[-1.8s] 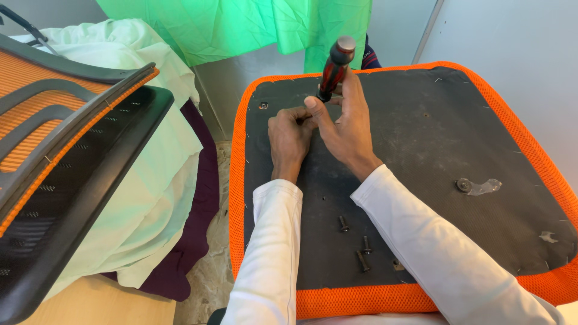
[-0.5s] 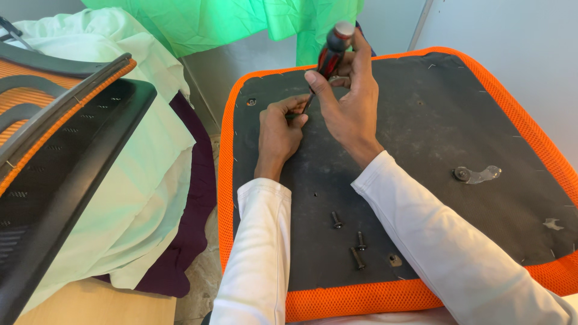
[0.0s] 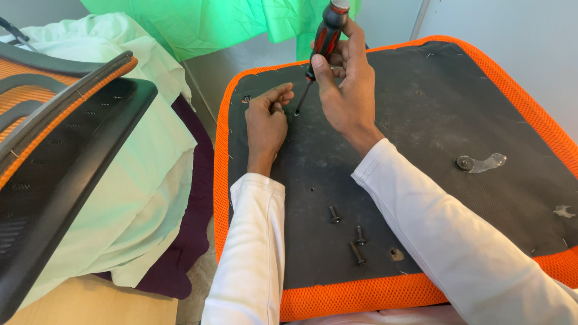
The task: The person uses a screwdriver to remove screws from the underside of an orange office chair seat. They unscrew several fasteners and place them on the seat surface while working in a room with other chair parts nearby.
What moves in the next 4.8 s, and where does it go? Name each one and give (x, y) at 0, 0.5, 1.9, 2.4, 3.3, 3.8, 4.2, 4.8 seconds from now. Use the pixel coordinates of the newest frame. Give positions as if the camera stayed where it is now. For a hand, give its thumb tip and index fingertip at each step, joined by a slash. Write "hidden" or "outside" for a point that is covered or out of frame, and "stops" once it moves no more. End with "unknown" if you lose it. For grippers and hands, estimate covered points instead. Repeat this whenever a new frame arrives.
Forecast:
red and black screwdriver: (322, 51) (324, 46) (320, 51) (319, 55) (303, 55) (306, 54) (316, 60) (309, 58)
left hand: (277, 104)/(289, 85) (286, 106)/(289, 91) (307, 98)/(306, 91) (308, 99)/(304, 89) (307, 90)/(300, 83) (305, 92)/(299, 83) (309, 97)/(301, 88) (307, 101)/(300, 92)
right hand: (316, 57)/(338, 20) (320, 50)/(342, 10) (319, 61)/(344, 24) (302, 68)/(332, 21) (309, 65)/(326, 23) (300, 65)/(327, 21) (297, 68)/(337, 20) (300, 68)/(330, 22)

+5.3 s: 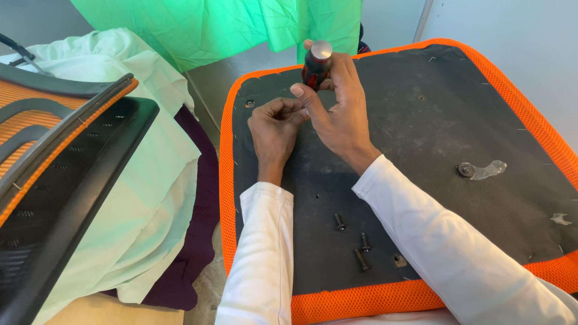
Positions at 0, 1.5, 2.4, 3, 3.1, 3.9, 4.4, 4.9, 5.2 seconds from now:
red and black screwdriver: (312, 77) (300, 73) (297, 164) (293, 159) (295, 163) (329, 64) stops
left hand: (306, 111)/(300, 104) (310, 111)/(301, 106) (303, 114)/(297, 118) (264, 119)/(252, 95) (263, 117)/(253, 94) (286, 125)/(292, 95) (285, 126)/(298, 102) stops
right hand: (292, 88)/(309, 44) (293, 88)/(306, 44) (310, 194)/(269, 124) (305, 177)/(284, 149) (310, 173)/(291, 158) (319, 73)/(320, 68) (312, 76)/(314, 70) stops

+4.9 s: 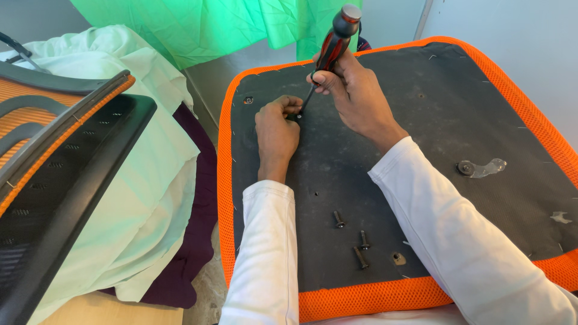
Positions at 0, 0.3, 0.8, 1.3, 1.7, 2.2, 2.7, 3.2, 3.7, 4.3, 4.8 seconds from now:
red and black screwdriver: (327, 60) (325, 61) (321, 63) (315, 58) (314, 57) (323, 61) (311, 57) stops
left hand: (285, 122)/(299, 101) (285, 122)/(299, 102) (293, 116)/(303, 102) (305, 106)/(303, 97) (308, 102)/(305, 92) (311, 102)/(302, 98) (309, 106)/(302, 98) (308, 113)/(297, 101) (304, 96)/(291, 96) (308, 105)/(293, 93) (308, 112)/(295, 94)
right hand: (317, 74)/(317, 62) (314, 75)/(315, 65) (306, 79)/(313, 57) (299, 74)/(326, 31) (303, 74)/(339, 22) (301, 76)/(330, 33) (302, 75)/(328, 31) (302, 72)/(332, 30) (305, 72)/(337, 30) (299, 76)/(326, 33) (302, 72)/(328, 32)

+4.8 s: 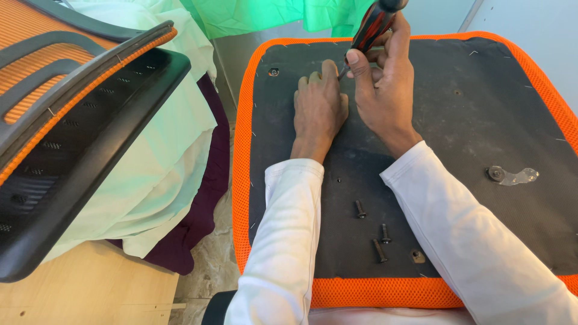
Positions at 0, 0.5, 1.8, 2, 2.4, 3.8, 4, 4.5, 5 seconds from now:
red and black screwdriver: (363, 40) (364, 39) (363, 39) (363, 39) (361, 41) (370, 41) (372, 40) (373, 40) (382, 37)
left hand: (341, 98)/(331, 77) (339, 96)/(331, 83) (336, 87)/(327, 87) (336, 90)/(329, 85) (338, 98)/(327, 77) (335, 92)/(340, 70) (334, 92)/(342, 68) (334, 93)/(350, 57) (336, 96)/(349, 53)
right hand: (349, 52)/(386, 13) (349, 51)/(387, 13) (347, 53)/(382, 15) (347, 54)/(383, 15) (344, 56)/(381, 18) (355, 52)/(388, 22) (354, 52)/(387, 23) (356, 52)/(390, 20) (368, 46)/(404, 14)

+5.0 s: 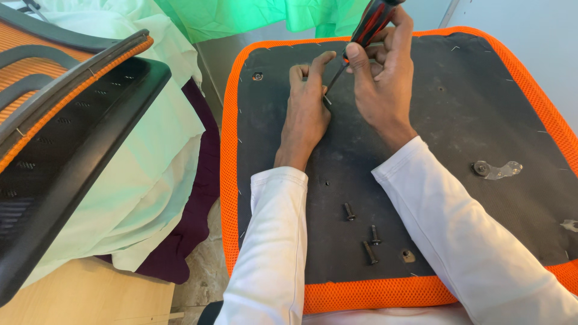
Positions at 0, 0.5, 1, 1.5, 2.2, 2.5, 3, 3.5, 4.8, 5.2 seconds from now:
red and black screwdriver: (362, 36) (420, 33) (439, 47) (437, 52) (441, 49) (438, 50) (439, 37) (443, 46) (486, 37) (475, 32)
bunch of black bolts: (365, 233) (365, 233) hidden hidden hidden hidden hidden hidden hidden (381, 167)
silver screw: (327, 99) (356, 122) (389, 147) (387, 157) hidden hidden hidden hidden hidden hidden
silver screw: hidden (427, 241) (427, 241) (430, 235) (435, 226) (434, 206) (432, 174) hidden (404, 148) (418, 191)
left hand: (322, 98)/(331, 53) (331, 118)/(352, 91) (467, 258)/(448, 172) (456, 230)/(453, 171) (468, 229)/(424, 148) (461, 216)/(453, 186) (425, 162)/(424, 159) (451, 183)/(447, 165) (403, 123)/(404, 123) (419, 184)/(415, 141)
right hand: (349, 46)/(384, 12) (435, 20)/(459, 1) (451, 38)/(470, 29) (450, 46)/(469, 30) (451, 44)/(468, 31) (447, 42)/(464, 27) (450, 26)/(465, 13) (453, 36)/(462, 30) (482, 37)/(528, 20) (476, 28)/(509, 7)

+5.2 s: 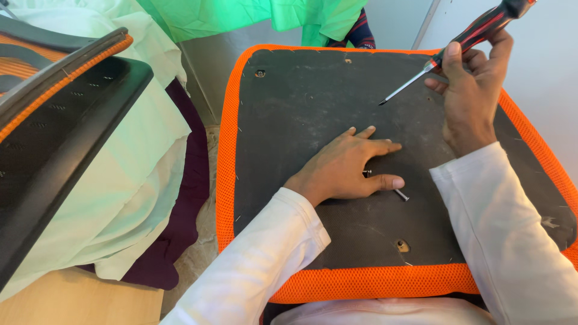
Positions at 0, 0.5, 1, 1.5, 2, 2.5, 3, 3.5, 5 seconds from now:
red and black screwdriver: (452, 51) (488, 129) (497, 149) (496, 148) (493, 159) (494, 197) (518, 154) (502, 106) (447, 104)
orange chair seat with black underside: (387, 165) (387, 165) (387, 165) (387, 165) (387, 165) (387, 165) (374, 163) (355, 151) (357, 143)
silver screw: (401, 194) (408, 186) (408, 186) (375, 179) (345, 172) (328, 182) hidden hidden hidden
left hand: (401, 188)/(398, 148) (372, 223)/(369, 132) (420, 213)/(422, 151) (391, 154)/(385, 150) (347, 185)/(354, 166) (331, 186)/(339, 167) (345, 180)/(343, 164) (363, 179)/(348, 160) (375, 175)/(343, 148)
right hand: (452, 47)/(481, 30) (501, 127)/(525, 110) (507, 150)/(541, 143) (505, 148)/(542, 137) (498, 162)/(513, 155) (505, 209)/(518, 197) (519, 164)/(531, 154) (499, 122)/(520, 107) (458, 94)/(453, 99)

